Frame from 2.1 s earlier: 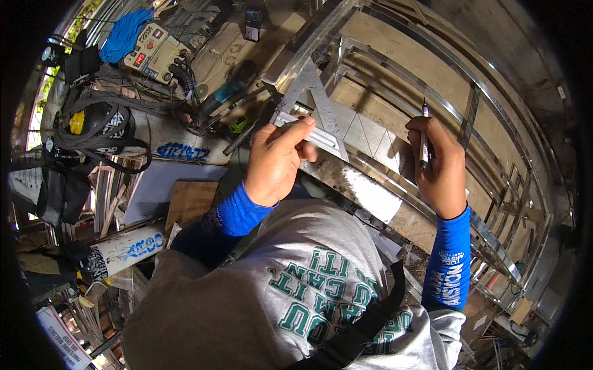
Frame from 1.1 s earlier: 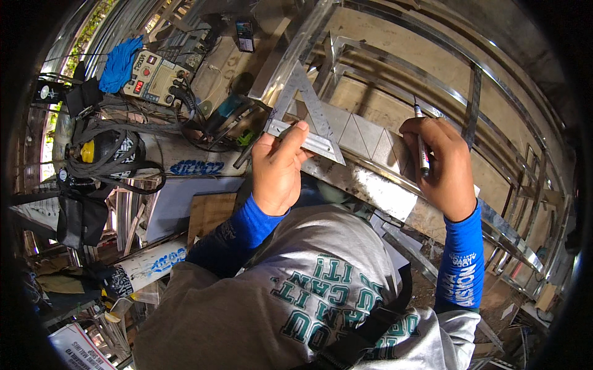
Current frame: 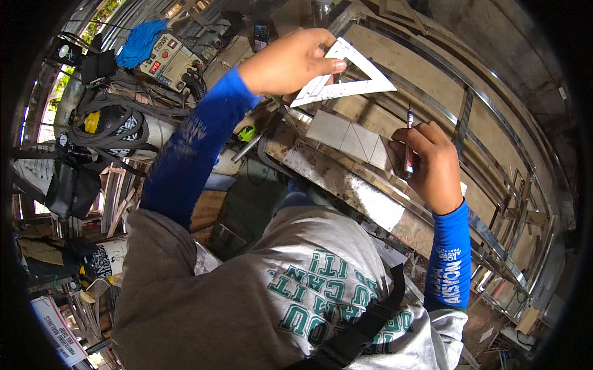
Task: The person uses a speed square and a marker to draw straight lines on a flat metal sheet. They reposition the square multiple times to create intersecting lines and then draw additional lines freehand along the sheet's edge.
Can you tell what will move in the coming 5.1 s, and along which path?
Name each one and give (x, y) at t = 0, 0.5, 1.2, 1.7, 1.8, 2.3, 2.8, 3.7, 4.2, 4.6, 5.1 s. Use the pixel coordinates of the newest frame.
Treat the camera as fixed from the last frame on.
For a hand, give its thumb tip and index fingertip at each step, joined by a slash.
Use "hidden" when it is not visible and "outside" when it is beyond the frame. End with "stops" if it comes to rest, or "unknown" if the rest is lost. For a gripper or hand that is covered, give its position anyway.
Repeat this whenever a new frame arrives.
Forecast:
metal speed square: (340, 77) (330, 108) (335, 92) (332, 148) (325, 148) (292, 130) (313, 136) (305, 145) stops
marker pen: (410, 143) (411, 144) (410, 143) (410, 146) (411, 147) (416, 148) (416, 146) (418, 156) (420, 161) (420, 165) (422, 167)
flat metal sheet with drawn lines: (357, 142) (358, 144) (353, 144) (361, 147) (360, 148) (362, 146) (361, 147) (361, 156) (363, 160) (360, 161) (361, 165)
left hand: (341, 66)/(335, 59) (320, 106)/(328, 94) (306, 78)/(324, 72) (302, 160)/(317, 160) (298, 157)/(313, 156) (275, 154)/(274, 145) (305, 144)/(305, 138) (299, 155)/(304, 149) (301, 156)/(304, 157) (300, 163)/(303, 162) (291, 171)/(302, 156)
right hand: (404, 153)/(402, 143) (392, 144)/(402, 143) (393, 142)/(403, 144) (392, 142)/(403, 147) (393, 144)/(405, 148) (396, 145)/(406, 147) (396, 144)/(406, 144) (398, 160)/(411, 157) (399, 166)/(414, 161) (400, 169)/(413, 164) (401, 171)/(415, 166)

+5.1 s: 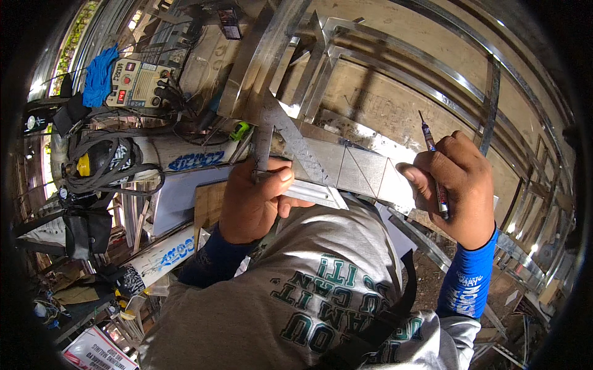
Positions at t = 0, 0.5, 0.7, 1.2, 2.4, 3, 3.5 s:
marker pen: (435, 169) (437, 169) (436, 168) hidden (436, 169) (452, 154) (393, 136)
left hand: (281, 186)/(290, 167) (286, 178)/(296, 173) (284, 181)/(293, 172) (282, 183)/(283, 160) (291, 189)/(292, 170) (291, 169)/(297, 165) (290, 165)/(297, 165)

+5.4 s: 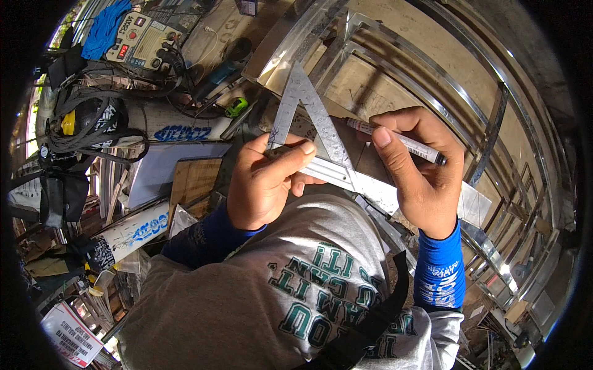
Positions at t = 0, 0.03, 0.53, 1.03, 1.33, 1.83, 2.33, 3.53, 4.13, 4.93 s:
marker pen: (394, 140) (394, 140) (400, 142) (396, 142) (391, 139) (406, 150) (394, 141) (404, 149) (422, 169) (433, 145)
flat metal sheet with drawn lines: (372, 159) (373, 159) (372, 156) (370, 156) (370, 156) (372, 159) (371, 157) (371, 157) (374, 151) (375, 122)
left hand: (304, 145)/(310, 147) (305, 146)/(311, 147) (302, 143)/(309, 143) (302, 143)/(308, 142) (303, 143)/(307, 143) (304, 144)/(309, 146) (304, 143)/(309, 145) (304, 144)/(308, 144) (304, 140)/(307, 143) (303, 166)/(301, 151)
right hand: (374, 135)/(376, 132) (374, 135)/(376, 132) (378, 132)/(381, 134) (375, 135)/(379, 136) (371, 135)/(374, 132) (383, 139)/(385, 143) (374, 136)/(377, 133) (383, 139)/(384, 145) (418, 153)/(410, 157) (396, 169)/(420, 134)

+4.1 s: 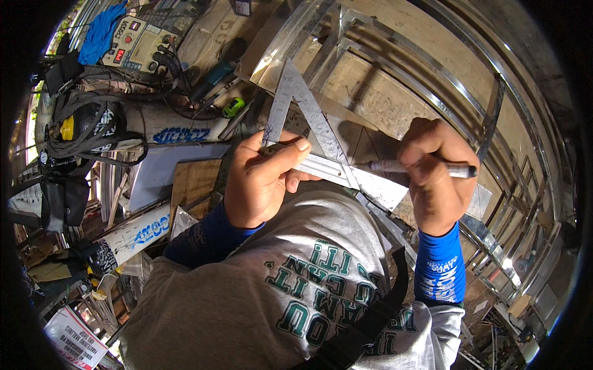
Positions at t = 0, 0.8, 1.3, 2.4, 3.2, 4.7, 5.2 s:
metal speed square: (303, 132) (303, 145) (342, 126) (360, 132) (355, 131) (357, 130) (364, 134)
marker pen: (419, 168) (431, 143) (432, 141) (434, 137) (431, 136) (436, 143) (382, 38)
flat metal sheet with drawn lines: (371, 151) (371, 121) (386, 134) (385, 143) (386, 145) (386, 144) (390, 144)
left hand: (299, 141)/(303, 145) (298, 167)/(296, 152) (331, 147)/(324, 121) (351, 147)/(356, 144) (335, 128)/(348, 137) (338, 126)/(345, 134) (346, 126)/(351, 134)
right hand: (415, 152)/(407, 157) (394, 169)/(417, 132) (402, 177)/(418, 126) (393, 197)/(419, 140) (391, 198)/(418, 137) (400, 199)/(425, 132) (370, 31)/(355, 57)

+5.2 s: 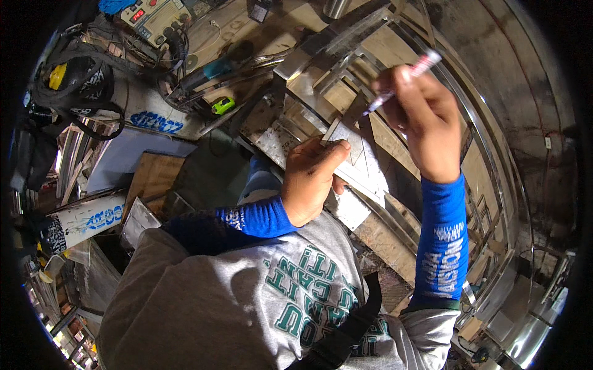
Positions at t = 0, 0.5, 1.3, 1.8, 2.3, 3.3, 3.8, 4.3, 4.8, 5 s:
metal speed square: (357, 154) (358, 162) (360, 158) (362, 153) (278, 162) (263, 112) (264, 115) stops
marker pen: (403, 81) (339, 88) (363, 69) (428, 172) (410, 169) (328, 209) (335, 199) (345, 240) (343, 225) (343, 223)
flat metal sheet with drawn lines: (378, 166) (376, 166) (376, 164) (382, 164) (371, 154) (306, 194) (320, 179) stops
left hand: (344, 145)/(345, 152) (351, 149)/(353, 157) (354, 152)/(351, 159) (354, 161)/(349, 165) (224, 140)/(236, 136) (253, 116)/(250, 99) (250, 118)/(246, 94) (248, 118)/(243, 95) (247, 122)/(249, 97) (241, 124)/(246, 100)
right hand: (398, 74)/(375, 89) (322, 82)/(328, 113) (346, 67)/(352, 89) (395, 195)/(419, 162) (381, 193)/(405, 167) (311, 215)/(324, 205) (324, 204)/(334, 193) (338, 230)/(344, 231) (337, 216)/(344, 218) (335, 214)/(341, 216)

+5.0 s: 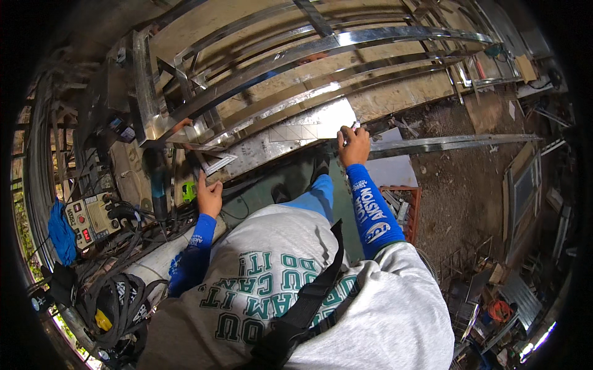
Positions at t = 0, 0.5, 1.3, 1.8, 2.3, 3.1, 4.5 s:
marker pen: (352, 130) (338, 129) (326, 128) (331, 133) (369, 131) (364, 131) (349, 129)
left hand: (218, 182)/(200, 169) (220, 209)/(209, 193) (232, 243)/(227, 238) (234, 238)/(230, 234) (236, 229)/(232, 224) (244, 214)/(240, 209) (249, 217)/(245, 210)
right hand: (340, 134)/(344, 129) (327, 132)/(331, 126) (317, 133)/(320, 128) (326, 132)/(331, 128) (356, 133)/(361, 128) (351, 135)/(355, 131) (339, 135)/(341, 130)

